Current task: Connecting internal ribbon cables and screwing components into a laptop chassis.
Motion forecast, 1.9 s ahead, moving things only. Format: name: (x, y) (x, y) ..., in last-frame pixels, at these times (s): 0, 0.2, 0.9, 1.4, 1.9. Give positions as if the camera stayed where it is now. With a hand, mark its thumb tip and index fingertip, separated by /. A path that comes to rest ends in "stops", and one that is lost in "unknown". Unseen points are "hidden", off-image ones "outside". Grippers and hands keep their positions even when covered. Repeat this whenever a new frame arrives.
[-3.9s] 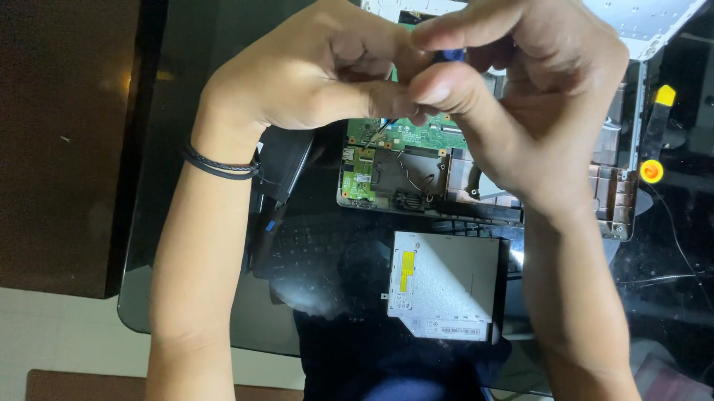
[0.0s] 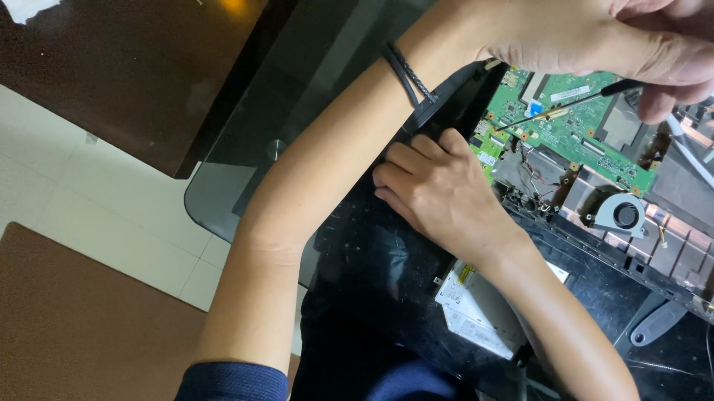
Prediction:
right hand: (376, 185)/(389, 185) (381, 177)/(400, 183) (410, 171)/(401, 193) (396, 172)/(392, 186) (403, 172)/(395, 180)

